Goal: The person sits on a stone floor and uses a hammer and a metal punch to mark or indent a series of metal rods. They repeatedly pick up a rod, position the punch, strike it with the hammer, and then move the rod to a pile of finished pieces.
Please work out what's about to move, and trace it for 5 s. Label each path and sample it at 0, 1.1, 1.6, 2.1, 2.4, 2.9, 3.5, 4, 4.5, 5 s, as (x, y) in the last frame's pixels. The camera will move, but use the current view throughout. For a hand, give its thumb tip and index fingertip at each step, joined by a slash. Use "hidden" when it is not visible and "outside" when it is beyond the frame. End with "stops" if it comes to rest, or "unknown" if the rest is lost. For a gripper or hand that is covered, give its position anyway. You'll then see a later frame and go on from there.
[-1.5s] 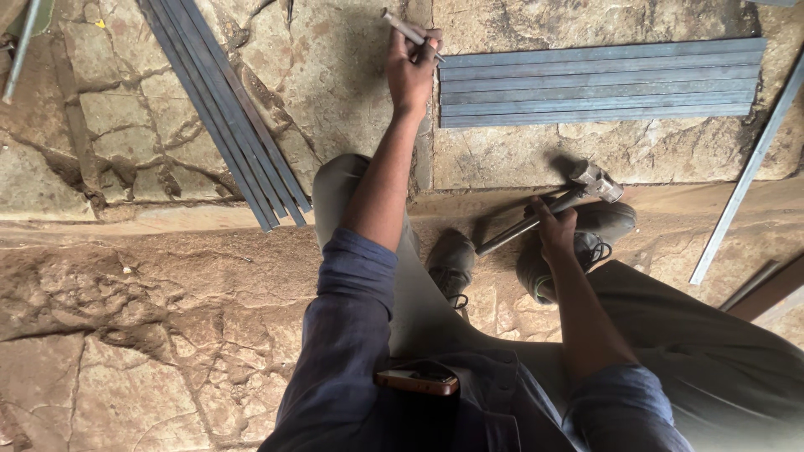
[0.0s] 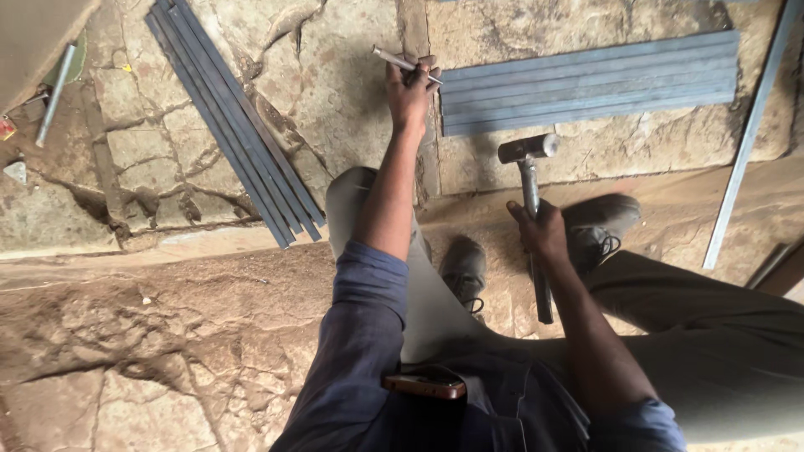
steel-handled hammer: (530, 195) (570, 163) (605, 178) (513, 74) (536, 170) (525, 206) (525, 209) (526, 206) (697, 106) (530, 193)
pointed metal punch: (407, 67) (410, 70) (427, 66) (457, 75) (422, 78) (415, 82) (417, 82) (428, 82) (452, 90) (409, 85)
left hand: (424, 63)/(414, 59) (427, 73)/(419, 66) (441, 73)/(438, 65) (460, 76)/(463, 66) (437, 78)/(432, 72) (429, 86)/(425, 80) (431, 86)/(429, 79) (440, 88)/(440, 81) (453, 95)/(459, 86) (427, 88)/(421, 83)
right hand: (511, 205)/(521, 219) (539, 186)/(550, 196) (591, 195)/(577, 213) (516, 106)/(517, 110) (513, 187)/(526, 200) (507, 216)/(520, 229) (506, 217)/(520, 231) (508, 216)/(516, 230) (676, 111)/(612, 87) (510, 208)/(521, 224)

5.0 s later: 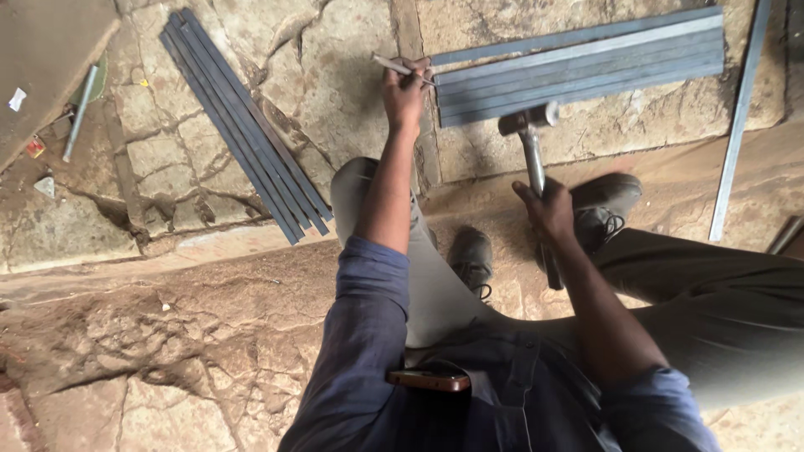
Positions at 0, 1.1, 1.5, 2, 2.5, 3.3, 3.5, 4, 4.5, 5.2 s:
steel-handled hammer: (535, 167) (536, 179) (548, 148) (485, 74) (522, 167) (524, 165) (524, 165) (534, 144) (565, 70) (530, 147)
pointed metal punch: (403, 70) (409, 78) (414, 77) (442, 84) (383, 97) (396, 99) (397, 99) (410, 92) (441, 110) (390, 108)
left hand: (421, 71)/(416, 67) (423, 82)/(421, 76) (428, 81)/(427, 75) (441, 85)/(447, 79) (400, 92)/(391, 89) (411, 99)/(405, 94) (412, 98)/(405, 93) (423, 96)/(422, 90) (441, 108)/(443, 102) (406, 108)/(396, 103)
right hand: (515, 184)/(529, 200) (524, 181)/(528, 204) (543, 170)/(536, 187) (498, 103)/(505, 118) (517, 172)/(516, 196) (520, 168)/(515, 193) (520, 168)/(515, 193) (535, 163)/(524, 183) (525, 109)/(535, 109) (523, 167)/(538, 185)

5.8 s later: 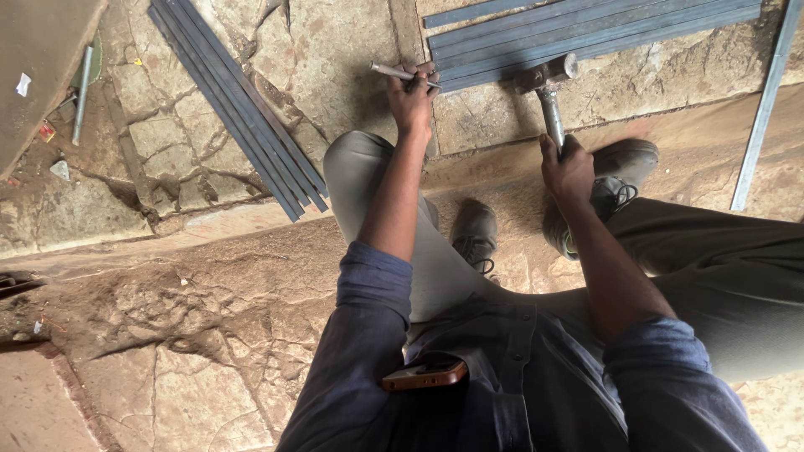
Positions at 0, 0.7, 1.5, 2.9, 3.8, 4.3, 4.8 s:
steel-handled hammer: (553, 117) (553, 118) (482, 70) (566, 152) (572, 146) (635, 132) (661, 151)
pointed metal punch: (406, 77) (410, 75) (447, 80) (517, 56) (566, 43) (522, 50) (509, 45)
set of flat blue-grey metal strips: (593, 29) (593, 29) (593, 29) (593, 29) (593, 29) (593, 29) (635, 0)
left hand: (420, 74)/(414, 69) (426, 72)/(420, 68) (457, 77)/(454, 72) (527, 49)/(535, 31) (592, 40)/(562, 76) (548, 47)/(523, 67) (533, 85)/outside
right hand: (542, 135)/(556, 156) (542, 137)/(557, 161) (511, 109)/(519, 119) (550, 178)/(572, 147) (553, 176)/(543, 151) (645, 177)/(632, 125) (716, 19)/outside

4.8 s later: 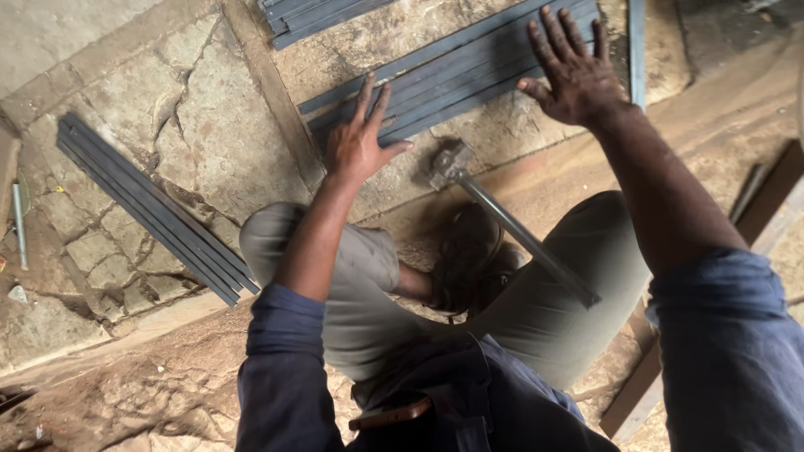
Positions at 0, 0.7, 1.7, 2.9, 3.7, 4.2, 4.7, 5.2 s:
steel-handled hammer: (496, 211) (496, 211) (496, 211) (496, 211) (458, 201) (489, 205) (494, 214) (466, 217)
pointed metal punch: (374, 126) (375, 128) hidden hidden (377, 195) (438, 60) (476, 73) (459, 73)
set of flat blue-grey metal strips: (452, 78) (458, 81) (460, 48) (453, 46) (434, 68) (434, 68) (448, 75) (433, 77)
left hand: (407, 152)/(379, 86) (408, 155)/(381, 85) (411, 114)/(398, 56) (410, 100)/(395, 37) (383, 173)/(381, 169) (480, 70)/(451, 35) (503, 103)/(478, 60) (488, 110)/(456, 53)
right hand: (518, 81)/(531, 20) (516, 65)/outside (519, 74)/outside (470, 175)/(480, 119) (431, 188)/(430, 182) (451, 196)/(441, 191) (452, 210)/(447, 210) (449, 209)/(441, 204)

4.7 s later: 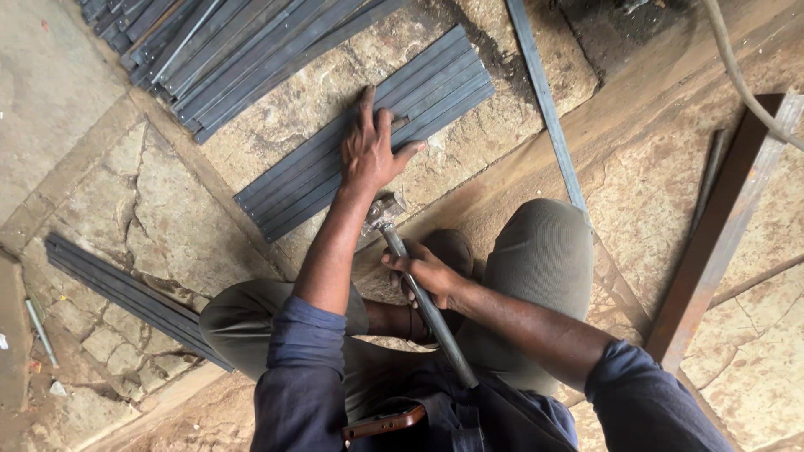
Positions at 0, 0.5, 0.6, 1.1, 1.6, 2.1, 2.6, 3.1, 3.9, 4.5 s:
steel-handled hammer: (404, 266) (388, 270) (388, 275) (382, 275) (396, 271) (426, 254) (454, 231) stops
pointed metal punch: (387, 127) (379, 126) (373, 137) (332, 168) (323, 160) (319, 166) (355, 58) (420, 12) (404, 15) (406, 16)
left hand: (421, 146)/(385, 116) (416, 151)/(371, 110) (412, 160)/(365, 118) (371, 183)/(325, 155) (361, 173)/(318, 152) (358, 178)/(313, 155) (370, 55)/(363, 51) (433, 11)/outside (422, 18)/outside (424, 21)/(404, 0)
right hand: (386, 259)/(388, 257) (392, 254)/(388, 249) (392, 254)/(391, 247) (385, 258)/(396, 235) (392, 257)/(399, 228) (410, 236)/(420, 212) (439, 218)/(444, 203) (435, 216)/(443, 214) (436, 221)/(441, 210) (436, 223)/(441, 209)

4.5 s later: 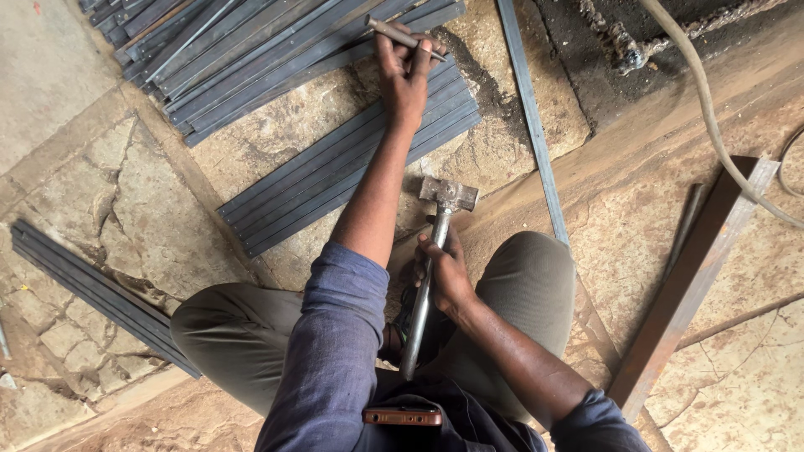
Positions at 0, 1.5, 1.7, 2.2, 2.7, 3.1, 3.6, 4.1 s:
steel-handled hammer: (435, 249) (563, 202) (551, 253) (548, 245) (548, 246) (596, 208) (511, 57) (475, 223)
pointed metal punch: (406, 39) (395, 53) (403, 60) (414, 63) (415, 63) (429, 53) (456, 59) (415, 68)
left hand: (423, 45)/(405, 24) (413, 45)/(405, 41) (421, 57)/(412, 51) (430, 63)/(419, 54) (430, 61)/(420, 51) (443, 57)/(435, 48) (467, 60)/(466, 57) (430, 65)/(422, 58)
right hand: (423, 241)/(429, 228) (564, 192)/(554, 221) (541, 253)/(542, 277) (537, 246)/(535, 264) (536, 248)/(534, 266) (583, 223)/(575, 237) (543, 83)/(549, 91) (465, 218)/(466, 238)

